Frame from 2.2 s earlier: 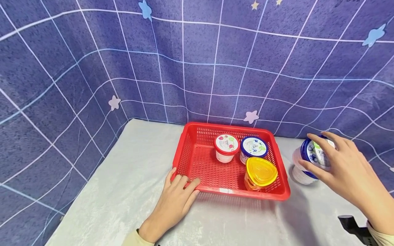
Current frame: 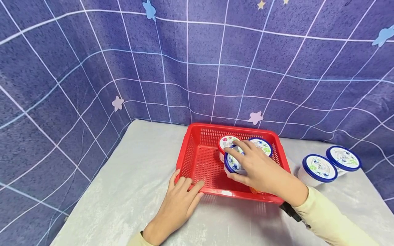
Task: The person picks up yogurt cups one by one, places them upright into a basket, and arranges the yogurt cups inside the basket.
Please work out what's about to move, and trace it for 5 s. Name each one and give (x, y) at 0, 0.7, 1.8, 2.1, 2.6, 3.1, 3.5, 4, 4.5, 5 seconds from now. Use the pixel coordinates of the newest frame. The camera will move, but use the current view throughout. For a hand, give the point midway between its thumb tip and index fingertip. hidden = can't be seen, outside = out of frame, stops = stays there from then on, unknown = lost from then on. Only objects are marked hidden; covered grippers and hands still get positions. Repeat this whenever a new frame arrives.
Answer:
white yogurt cup with blue lid: (235, 161) (230, 174) stops
white yogurt cup with blue lid: (317, 171) (317, 171) (317, 171) (317, 171) (317, 171) (317, 171) (314, 168) (313, 169) (315, 170) (319, 161)
right hand: (221, 161) (218, 171) (220, 172) (230, 170) (267, 159) (298, 147) (303, 153) (301, 161) (303, 161) (312, 154)

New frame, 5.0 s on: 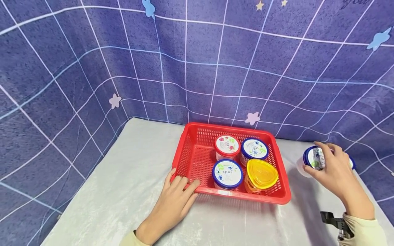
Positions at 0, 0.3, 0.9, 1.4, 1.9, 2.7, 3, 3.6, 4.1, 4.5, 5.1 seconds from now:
white yogurt cup with blue lid: (313, 161) (312, 156) (294, 147) (249, 146) (222, 137) (202, 134) (199, 137) (198, 143) (199, 147) (202, 145) (202, 145)
right hand: (307, 155) (306, 152) (284, 144) (238, 145) (207, 142) (190, 135) (186, 138) (186, 141) (189, 144) (207, 140) (240, 139)

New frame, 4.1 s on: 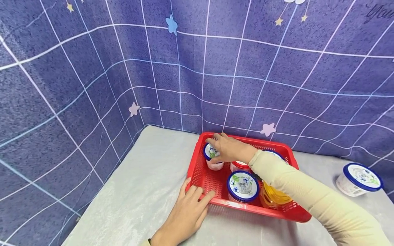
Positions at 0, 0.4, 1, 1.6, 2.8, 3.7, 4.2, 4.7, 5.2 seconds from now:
white yogurt cup with blue lid: (214, 155) (221, 152) stops
white yogurt cup with blue lid: (358, 180) (358, 180) (358, 180) (358, 180) (357, 174) (360, 168) (350, 159) (323, 154) (295, 148)
right hand: (204, 152) (222, 149) (256, 150) (287, 161) (352, 163) (356, 160) (343, 154) (312, 152) (282, 147)

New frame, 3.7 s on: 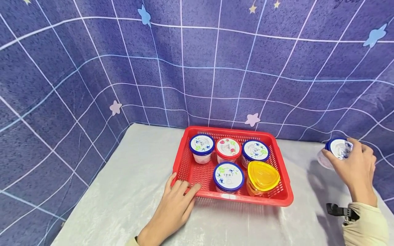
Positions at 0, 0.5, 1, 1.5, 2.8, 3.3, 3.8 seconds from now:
white yogurt cup with blue lid: (336, 153) (325, 145) (298, 142) (269, 138) (203, 150) (192, 162) (191, 170)
right hand: (333, 145) (320, 140) (290, 140) (261, 137) (192, 149) (181, 163) (181, 168)

